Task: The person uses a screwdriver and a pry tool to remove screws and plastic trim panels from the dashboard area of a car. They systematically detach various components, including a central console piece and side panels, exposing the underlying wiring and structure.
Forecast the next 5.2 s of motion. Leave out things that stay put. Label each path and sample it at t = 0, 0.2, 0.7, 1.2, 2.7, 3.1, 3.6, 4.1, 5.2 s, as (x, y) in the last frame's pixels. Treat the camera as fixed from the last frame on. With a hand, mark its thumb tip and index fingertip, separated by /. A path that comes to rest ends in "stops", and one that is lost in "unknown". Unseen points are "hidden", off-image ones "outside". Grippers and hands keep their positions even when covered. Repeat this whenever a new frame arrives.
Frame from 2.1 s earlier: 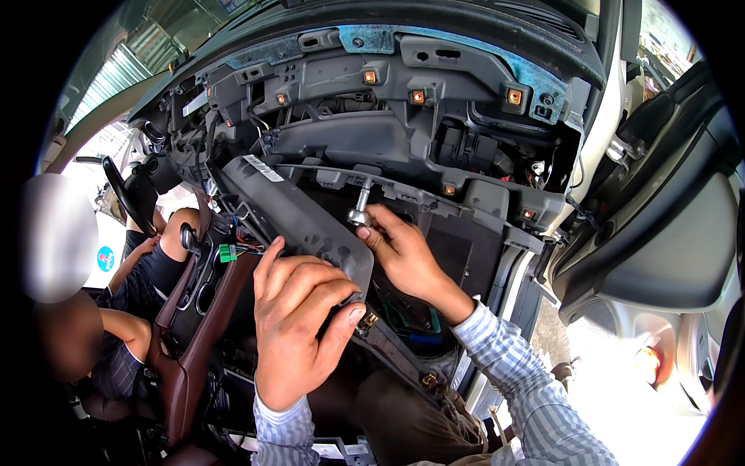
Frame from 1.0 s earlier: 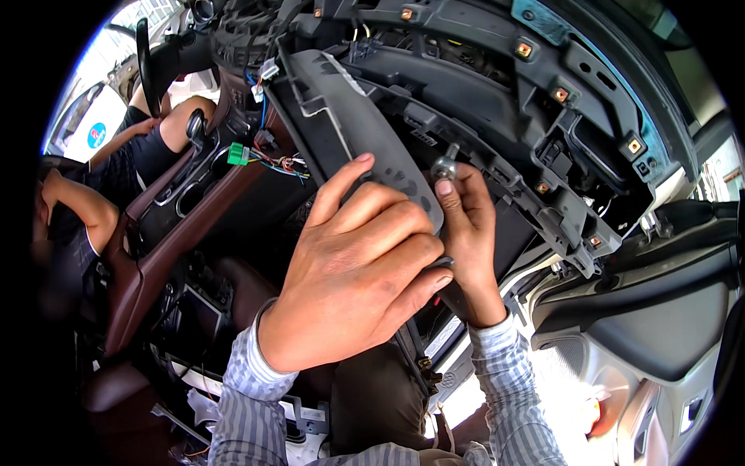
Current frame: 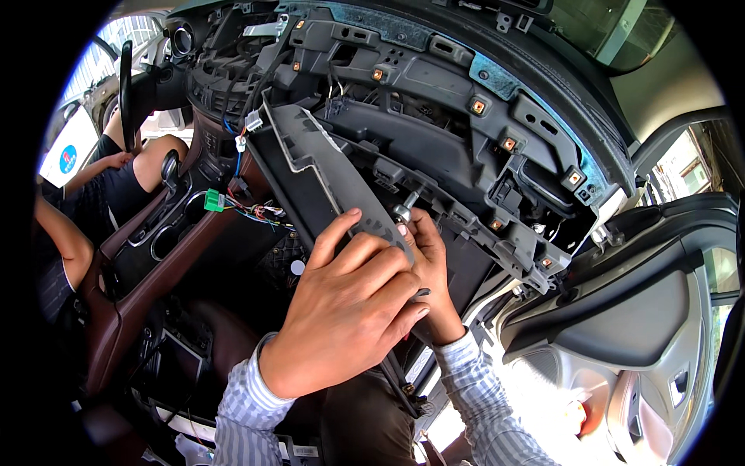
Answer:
dark grey plastic dashboard trim panel: (340, 181) (326, 182) (334, 167) (331, 234) (336, 232) (334, 220) (351, 239) (333, 164) (337, 159)
ratchet wrench with dark grip: (402, 218) (393, 220) (396, 219) (391, 218) (438, 230) (423, 255) (429, 272) (392, 256) hidden
slim chrome socket: (411, 200) (401, 201) (403, 200) (395, 196) hidden hidden (411, 230) hidden hidden
left hand: (419, 312)/(403, 290) (414, 311)/(398, 290) (433, 277)/(403, 270) (392, 214)/(365, 200) (397, 202)/(374, 194) (396, 209)/(366, 197) (393, 216)/(377, 211) (389, 236)/(384, 224) (413, 253)/(419, 249)
right hand: (395, 226)/(394, 220) (399, 228)/(409, 217) (396, 230)/(400, 222) (386, 225)/(396, 222) (433, 236)/(435, 218) (431, 254)/(421, 244) (449, 290)/(440, 271) (408, 281)/(391, 263) (379, 252)/(379, 235)

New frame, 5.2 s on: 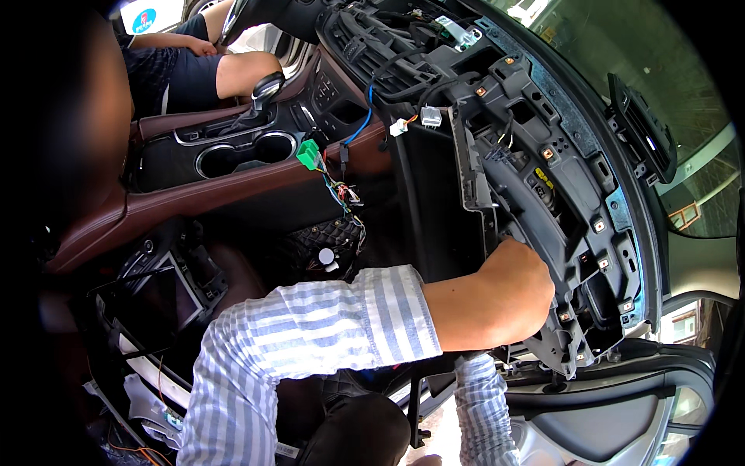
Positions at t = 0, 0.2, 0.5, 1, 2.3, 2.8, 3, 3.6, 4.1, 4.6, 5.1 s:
dark grey plastic dashboard trim panel: (477, 198) (479, 199) (490, 212) (459, 227) (443, 237) (429, 248) (431, 255) (490, 255) (497, 225) stops
ratchet wrench with dark grip: hidden hidden hidden hidden hidden (423, 191) (431, 220) (492, 381) (498, 460) (473, 420) hidden
slim chrome socket: hidden hidden hidden (451, 198) hidden (434, 175) (445, 204) (499, 353) (524, 428) (526, 405) (527, 377)
left hand: (505, 313)/(508, 311) (510, 321)/(512, 318) (524, 342)/(489, 326) (456, 354)/(496, 309) (436, 360)/(467, 329) (450, 378)/(456, 314) (457, 393)/(453, 303) (539, 341)/(525, 279) (547, 428)/(505, 414) (563, 386)/(536, 408) (537, 363)/(532, 364)
right hand: (457, 294)/(461, 278) (460, 298)/(464, 280) (448, 292)/(449, 272) (426, 236)/(429, 213) (419, 210)/(422, 188) (420, 214)/(418, 197) (427, 235)/(427, 218) (486, 384)/(476, 371) (495, 465)/(501, 446) (471, 430)/(457, 427) (351, 344)/(356, 339)

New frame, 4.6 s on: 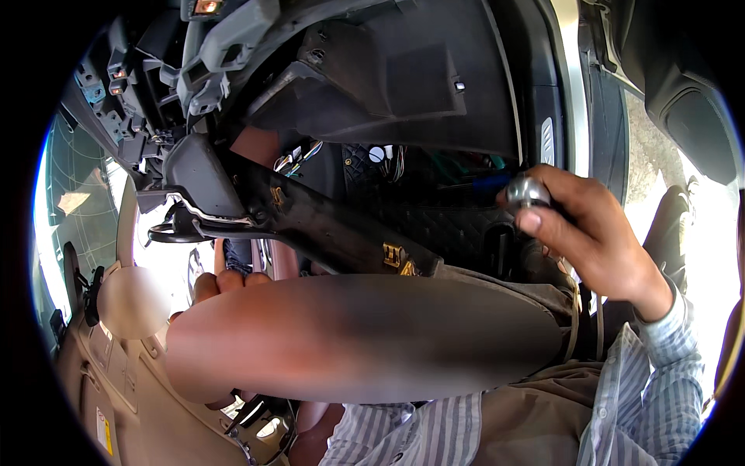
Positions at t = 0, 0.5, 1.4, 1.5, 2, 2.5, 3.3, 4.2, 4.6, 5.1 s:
dark grey plastic dashboard trim panel: (196, 175) (196, 175) (196, 175) (196, 175) (194, 154) (193, 174) (192, 170) (186, 170) (202, 155) (210, 147)
slim chrome socket: (252, 291) (220, 268) (296, 148) (264, 129) hidden hidden hidden hidden hidden (301, 113)
left hand: (173, 314)/(214, 322) (196, 272)/(220, 234) (91, 284)/(91, 225) (100, 281)/(101, 243) (143, 201)/(152, 177) (163, 218)/(179, 203) (173, 223)/(183, 207) (171, 226)/(179, 198) (172, 226)/(181, 195) (154, 226)/(168, 184)
right hand: (518, 236)/(519, 230) (478, 168)/(484, 156) (284, 158)/(309, 171) (265, 132)/(282, 151) (237, 99)/(242, 123) (240, 103)/(246, 124) (217, 104)/(230, 122) (217, 101)/(227, 123) (214, 113)/(233, 127) (298, 122)/(320, 138)

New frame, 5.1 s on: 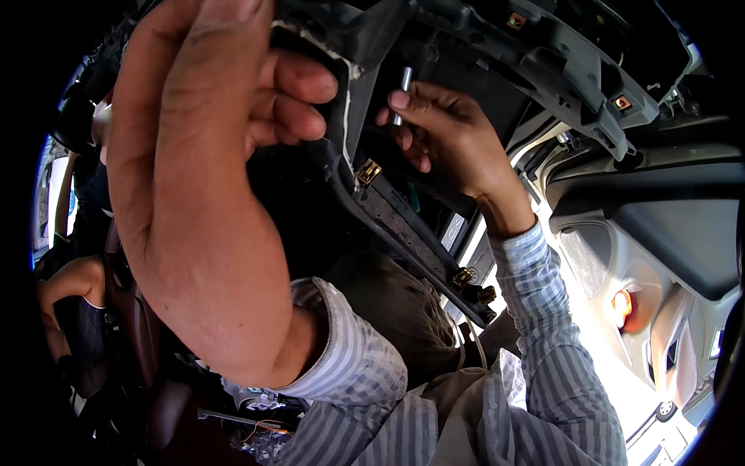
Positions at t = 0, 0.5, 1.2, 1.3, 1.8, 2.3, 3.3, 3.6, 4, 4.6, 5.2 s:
dark grey plastic dashboard trim panel: (309, 29) (249, 6) stops
ratchet wrench with dark grip: hidden hidden (488, 277) (531, 290) (672, 299) (667, 277) (691, 291) (643, 230) (599, 230) (613, 284) (632, 295)
slim chrome socket: (403, 93) (482, 191) (540, 290) (544, 299) (646, 293) (670, 232) (707, 266) (672, 173) (624, 188) (640, 233) (651, 281)
left hand: (196, 35)/(251, 4) outside unknown
right hand: (400, 100)/(390, 125) (406, 227)/(409, 223) (490, 293)/(493, 294) (536, 316)/(534, 316) (650, 310)/(621, 327) (674, 237)/(661, 209) (706, 277)/(678, 230) (576, 268)/(609, 183) (574, 238)/(577, 224) (577, 310)/(566, 258) (652, 296)/(596, 244)

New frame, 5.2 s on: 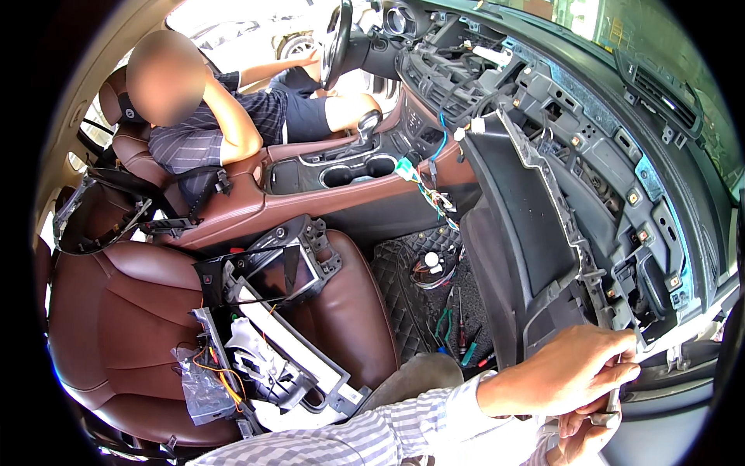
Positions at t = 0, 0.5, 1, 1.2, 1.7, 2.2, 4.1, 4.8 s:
dark grey plastic dashboard trim panel: (556, 198) (556, 198) (556, 198) (553, 196) (550, 200) (547, 196) (526, 189) (529, 187)
ratchet wrench with dark grip: (600, 419) (584, 393) (556, 373) (562, 355) hidden hidden hidden hidden
slim chrome socket: (613, 394) (592, 367) (566, 344) (572, 328) hidden hidden (562, 252) (562, 252)
left hand: (634, 367)/(616, 367) (625, 312)/(621, 308) (559, 238)/(552, 225) (579, 250)/(558, 219) (588, 282)/(576, 213) (580, 263)/(567, 256) (563, 283)/(556, 263) (559, 283)/(557, 262)
right hand: (611, 414)/(590, 395) (578, 403)/(568, 385) (539, 377)/(541, 360) (548, 357)/(545, 345) (540, 315)/(540, 304) (534, 283)/(534, 273) (546, 284)/(536, 257) (543, 266)/(541, 262)

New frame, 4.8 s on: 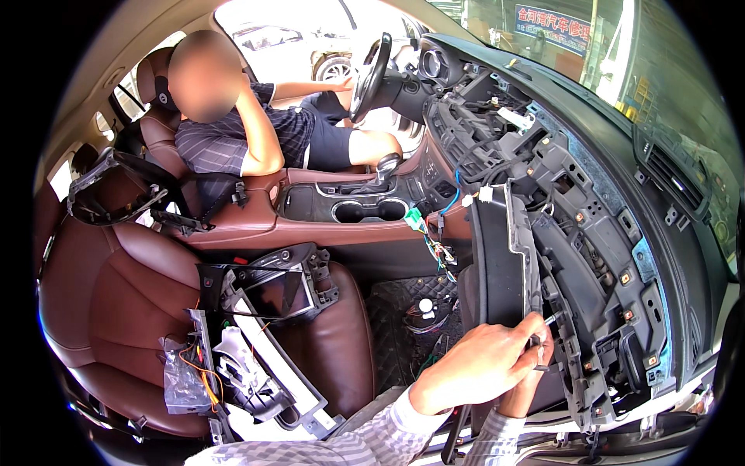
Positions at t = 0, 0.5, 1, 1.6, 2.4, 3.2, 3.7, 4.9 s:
right hand: (529, 331)/(528, 327) (530, 330)/(530, 325) (534, 330)/(533, 331) (533, 327)/(531, 324) (535, 333)/(534, 331) (540, 340)/(535, 334) (545, 334)/(534, 331) (544, 330)/(532, 328)

